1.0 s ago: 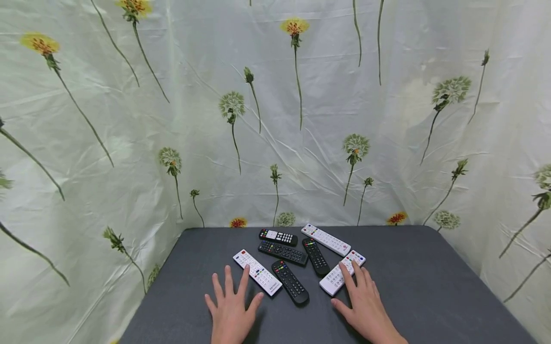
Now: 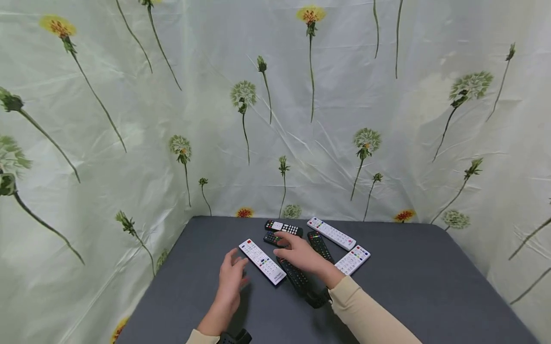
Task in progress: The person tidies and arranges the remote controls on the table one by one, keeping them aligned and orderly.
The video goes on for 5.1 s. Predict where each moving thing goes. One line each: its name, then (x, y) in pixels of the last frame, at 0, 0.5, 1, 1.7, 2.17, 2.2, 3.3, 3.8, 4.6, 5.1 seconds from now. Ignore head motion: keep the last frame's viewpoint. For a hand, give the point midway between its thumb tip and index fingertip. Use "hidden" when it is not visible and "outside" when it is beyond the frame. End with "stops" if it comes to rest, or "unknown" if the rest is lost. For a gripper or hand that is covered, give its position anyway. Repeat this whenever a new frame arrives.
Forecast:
long white remote with red power button: (263, 262) (262, 260) (260, 263) (244, 258) (223, 260) (222, 261) (205, 277) stops
left hand: (238, 254) (246, 259) (252, 264) (235, 257) (214, 256) (212, 256) (198, 269) (197, 269) (232, 250) (267, 262)
right hand: (272, 243) (260, 251) (259, 262) (250, 253) (232, 255) (230, 256) (215, 272) (215, 273) (243, 253) (283, 248)

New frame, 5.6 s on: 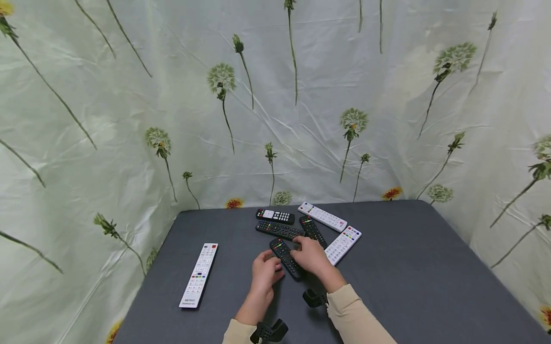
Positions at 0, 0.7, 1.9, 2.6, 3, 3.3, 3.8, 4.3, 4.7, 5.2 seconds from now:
rounded black remote: (287, 259) (287, 261) (285, 260) (261, 256) (246, 256) (235, 258) (223, 267) stops
left hand: (273, 256) (277, 259) (274, 258) (250, 255) (235, 255) (223, 254) (210, 261) stops
right hand: (290, 248) (290, 258) (285, 256) (266, 254) (252, 254) (242, 257) (230, 266) stops

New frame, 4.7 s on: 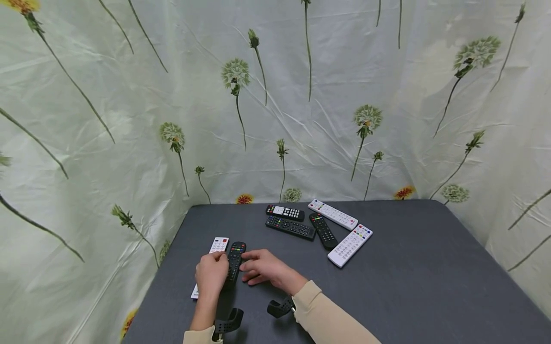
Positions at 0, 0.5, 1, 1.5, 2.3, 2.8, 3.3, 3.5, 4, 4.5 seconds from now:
long rectangular black remote: (290, 227) (290, 227) (290, 227) (290, 227) (291, 229) (287, 235) (287, 239) (287, 238) (285, 237) (281, 240)
left hand: (219, 255) (220, 254) (228, 245) (247, 240) (276, 239) (279, 241) (280, 242) (279, 241) (277, 241) (270, 242)
right hand: (238, 264) (239, 262) (257, 244) (282, 228) (298, 226) (293, 236) (291, 241) (290, 241) (288, 240) (283, 241)

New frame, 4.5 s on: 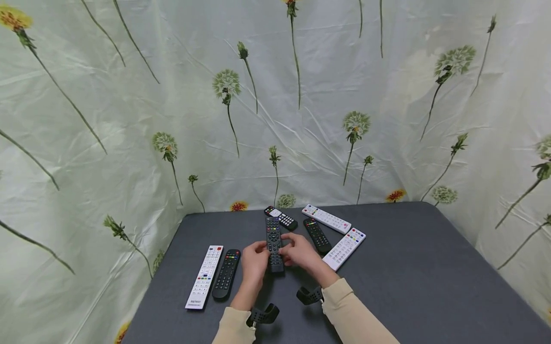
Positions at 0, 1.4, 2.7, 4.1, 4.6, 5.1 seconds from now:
long rectangular black remote: (275, 245) (255, 264) (253, 268) (248, 267) stops
left hand: (264, 247) (242, 262) (242, 265) (255, 245) (269, 235) (278, 232)
right hand: (277, 246) (260, 265) (255, 272) (266, 244) (281, 226) (287, 222)

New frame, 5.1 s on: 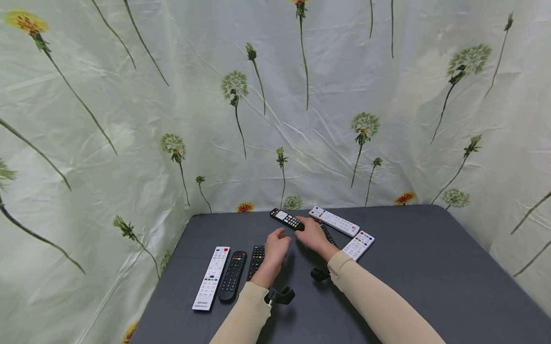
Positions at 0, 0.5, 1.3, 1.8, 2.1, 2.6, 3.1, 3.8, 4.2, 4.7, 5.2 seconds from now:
small black remote with white buttons: (288, 220) (287, 220) (286, 231) (287, 228) (286, 230) (286, 237) (286, 249) (283, 261) (283, 264) stops
left hand: (284, 234) (286, 227) (282, 237) (280, 237) (279, 239) (278, 247) (278, 256) (277, 267) stops
right hand: (294, 224) (294, 225) (293, 235) (292, 235) (290, 238) (290, 243) (288, 256) (285, 269) (284, 271) stops

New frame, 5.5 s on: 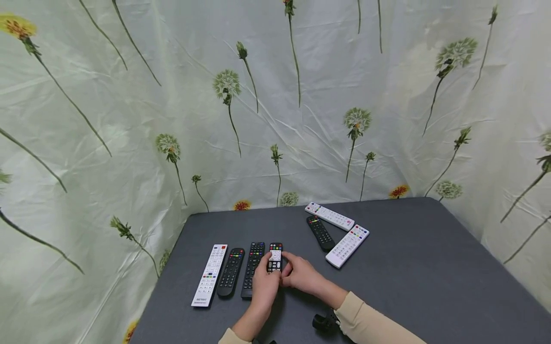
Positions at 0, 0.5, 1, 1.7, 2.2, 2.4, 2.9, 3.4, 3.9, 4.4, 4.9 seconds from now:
wide white remote with colored buttons: (347, 246) (347, 246) (347, 246) (347, 246) (347, 246) (347, 246) (347, 246) (347, 246) (348, 243) (353, 246) (356, 252)
left hand: (272, 265) (271, 264) (273, 263) (273, 261) (285, 252) (289, 250) (302, 240) (319, 237) (331, 244) (337, 249) (344, 254)
right hand: (279, 270) (279, 271) (280, 268) (280, 268) (286, 266) (290, 263) (301, 249) (323, 234) (345, 238) (356, 244) (365, 248)

